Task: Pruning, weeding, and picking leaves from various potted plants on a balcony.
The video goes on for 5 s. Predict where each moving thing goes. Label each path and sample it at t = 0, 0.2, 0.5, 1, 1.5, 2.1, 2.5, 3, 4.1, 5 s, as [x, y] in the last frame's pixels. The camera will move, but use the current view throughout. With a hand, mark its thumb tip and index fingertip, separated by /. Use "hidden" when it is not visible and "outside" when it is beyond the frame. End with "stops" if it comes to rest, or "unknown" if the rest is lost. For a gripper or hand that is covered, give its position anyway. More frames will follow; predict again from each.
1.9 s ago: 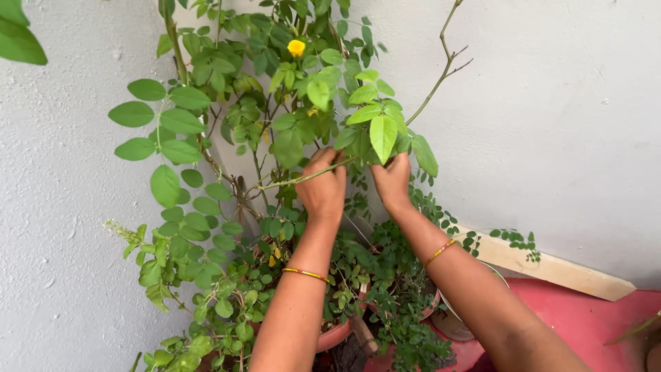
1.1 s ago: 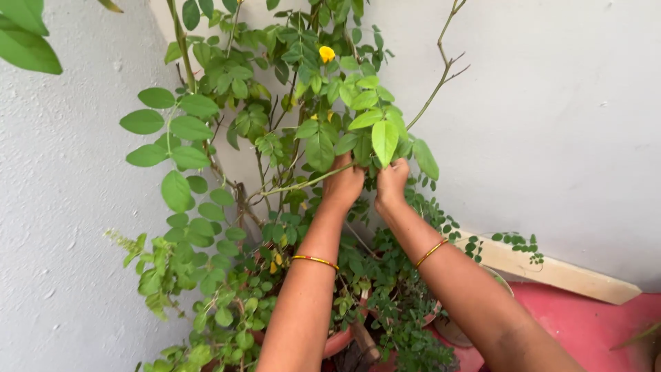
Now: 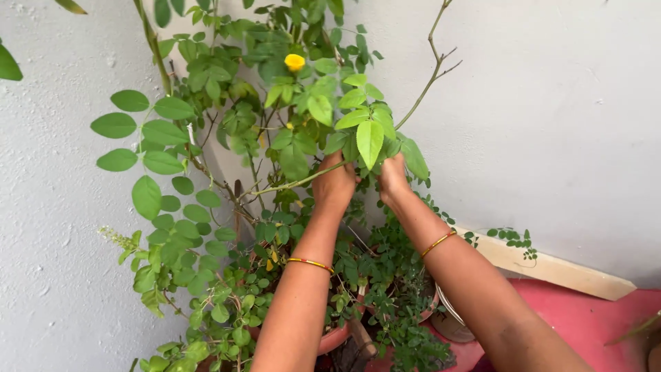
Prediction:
left hand: [348, 160]/[349, 159] [349, 160]/[348, 158] [348, 163]/[348, 157] [335, 151]/[327, 134] [328, 140]/[328, 132] [327, 138]/[328, 130] [324, 137]/[319, 131] [335, 151]/[334, 138] [318, 242]/[290, 216] [329, 327]/[324, 325]
right hand: [373, 144]/[367, 146] [372, 144]/[369, 140] [372, 142]/[369, 140] [364, 134]/[362, 129] [368, 136]/[367, 116] [360, 132]/[359, 121] [365, 136]/[361, 128] [365, 143]/[362, 134] [371, 190]/[363, 171] [336, 336]/[349, 307]

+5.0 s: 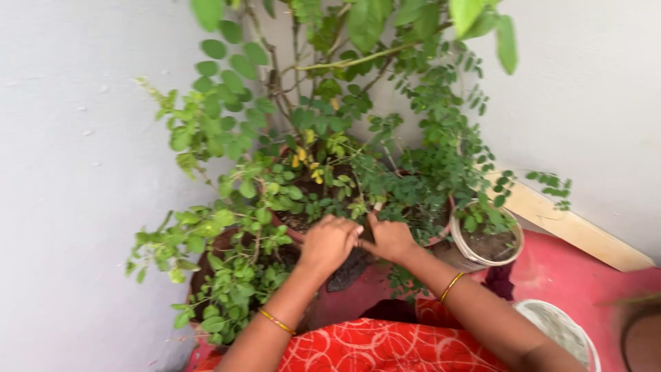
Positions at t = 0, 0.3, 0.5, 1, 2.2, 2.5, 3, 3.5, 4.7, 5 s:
sickle with wooden handle: [370, 215] [370, 215] [371, 216] [354, 206] [300, 206] [297, 216] [319, 201] [333, 194] stops
bunch of small yellow leaves: [299, 157] [299, 157] [299, 157] [299, 157] [299, 157] [299, 157] [299, 157] [299, 157] [391, 188] [351, 242]
leafy basil plant: [222, 207] [222, 207] [222, 207] [179, 213] [191, 212] [198, 213] [205, 210] [203, 214] [182, 209] [174, 213]
left hand: [356, 228]/[350, 227] [346, 241]/[349, 214] [320, 227]/[320, 194] [271, 228]/[251, 197] [292, 234]/[268, 185] [303, 230]/[270, 180] [287, 219]/[286, 215] [289, 220]/[286, 211] [270, 213]/[266, 203] [263, 211]/[258, 204]
right hand: [356, 242]/[372, 221] [371, 235]/[383, 216] [380, 229]/[387, 208] [376, 239]/[376, 234] [333, 234]/[331, 219] [320, 234]/[319, 217] [330, 219]/[341, 214] [329, 152]/[330, 145] [393, 162]/[394, 178] [344, 224]/[346, 233]

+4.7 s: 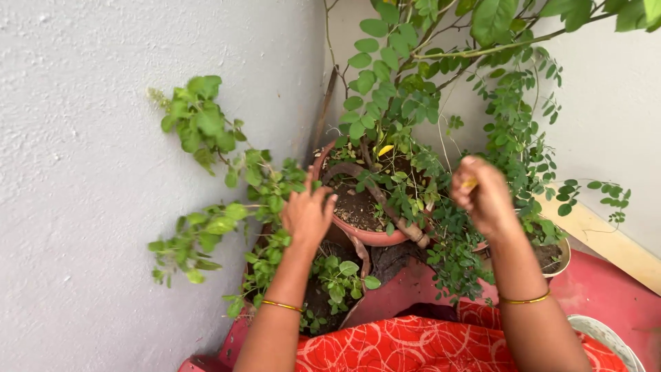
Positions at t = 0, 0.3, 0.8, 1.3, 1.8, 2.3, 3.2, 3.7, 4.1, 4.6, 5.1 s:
small white bucket with handle: [604, 341] [604, 341] [604, 341] [604, 341] [601, 313] [603, 305] [444, 248] [441, 258] stops
bunch of small yellow leaves: [469, 185] [409, 238] [569, 263] [423, 260] stops
single yellow leaf: [385, 150] [385, 150] [385, 150] [385, 150] [385, 150] [385, 150] [385, 150] [385, 150] [385, 150] [385, 150] [402, 148]
leafy basil plant: [248, 191] [241, 194] [245, 180] [302, 182] [302, 182] [302, 182] [302, 182] [294, 186] [287, 175] [283, 169] [290, 172]
left hand: [334, 201]/[330, 192] [328, 199]/[323, 192] [327, 198]/[323, 190] [489, 224]/[479, 201] [554, 243]/[548, 217] [539, 243]/[537, 223] [426, 208]/[423, 190] [391, 193]/[383, 179] [368, 183]/[352, 178] [367, 184]/[357, 184] [374, 191]/[366, 180]
right hand: [468, 161]/[467, 177] [401, 220]/[402, 229] [554, 242]/[554, 260] [562, 319]/[568, 316] [535, 331]/[536, 319] [544, 342]/[546, 326] [415, 291]/[410, 277] [440, 235]/[431, 239] [436, 187]/[446, 182] [414, 141]/[411, 138] [404, 151]/[407, 147]

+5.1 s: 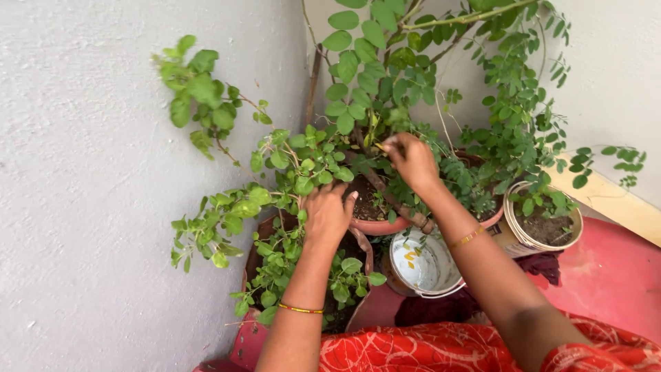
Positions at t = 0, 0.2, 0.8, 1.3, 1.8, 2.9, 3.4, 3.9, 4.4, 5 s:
single yellow leaf: [381, 147] [412, 182] hidden hidden hidden hidden hidden hidden hidden hidden
pale withered leaf: hidden hidden hidden hidden [443, 99] [450, 184] [516, 179] hidden hidden hidden
leafy basil plant: [263, 181] [261, 181] [263, 183] [262, 182] [262, 181] [301, 189] [274, 185] [271, 181] [274, 178] [282, 161]
left hand: [354, 196]/[345, 184] [353, 190]/[335, 183] [351, 191]/[335, 180] [352, 192]/[334, 180] [349, 192]/[332, 182] [414, 220]/[400, 198] [384, 202]/[375, 197] [375, 202]/[367, 195] [378, 199]/[369, 197] [321, 39]/[323, 22]
right hand: [383, 151]/[386, 145] [418, 183]/[415, 184] [432, 82]/[427, 75] [413, 84]/[418, 82] [449, 102]/[454, 95] [462, 187]/[451, 184] [526, 185]/[523, 184] [460, 240]/[470, 220] [420, 96]/[417, 87] [447, 184]/[441, 175]

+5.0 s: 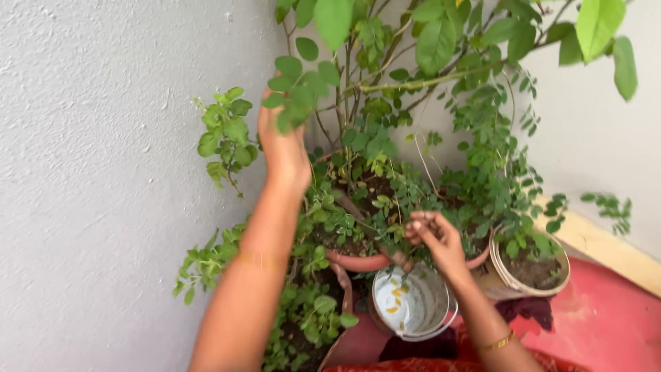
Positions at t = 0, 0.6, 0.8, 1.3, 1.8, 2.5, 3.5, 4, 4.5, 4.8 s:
sickle with wooden handle: [370, 229] [370, 229] [370, 229] [370, 229] [370, 229] [370, 229] [364, 221] [392, 229] [387, 240] [418, 227]
leafy basil plant: [243, 222] [243, 222] [243, 222] [243, 222] [243, 222] [243, 222] [264, 240] [208, 238] [197, 246] [196, 249]
left hand: [280, 94]/[285, 77] [329, 34]/[319, 22] [325, 30]/[313, 22] [313, 35]/[310, 38] [287, 82]/[288, 94] [407, 298]/[400, 280] [342, 238]/[317, 229] [292, 222]/[264, 221] [281, 211]/[252, 216] [268, 211]/[259, 212]
right hand: [418, 225]/[414, 215] [426, 223]/[419, 217] [434, 218]/[426, 214] [438, 220]/[431, 216] [442, 221]/[434, 222] [413, 276]/[406, 275] [382, 254]/[385, 241] [413, 281]/[420, 260] [408, 298]/[413, 279] [442, 278]/[447, 262]

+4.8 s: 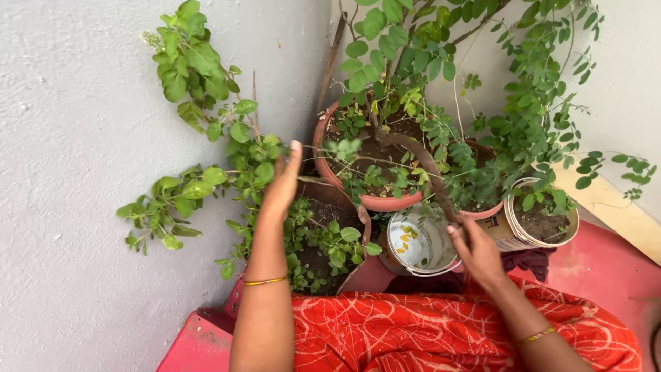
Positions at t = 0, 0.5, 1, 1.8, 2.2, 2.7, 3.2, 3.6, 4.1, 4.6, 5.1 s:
sickle with wooden handle: [436, 181] [452, 200] [474, 212] [519, 214] [519, 212] stops
leafy basil plant: [232, 165] [239, 163] [232, 156] [236, 157] [232, 152] [233, 160] [230, 158] stops
left hand: [296, 146]/[282, 150] [280, 145]/[274, 154] [288, 142]/[277, 150] [301, 152]/[273, 143] [301, 151]/[275, 143] [301, 148]/[280, 151] stops
right hand: [450, 231]/[456, 218] [467, 245]/[472, 234] [520, 254]/[522, 239] [519, 232]/[519, 234] [511, 234]/[529, 233] [397, 172]/[390, 169] [395, 153]/[398, 141] [401, 175]/[410, 162] [406, 141]/[409, 123] [403, 145]/[403, 137] [384, 164]/[390, 154]

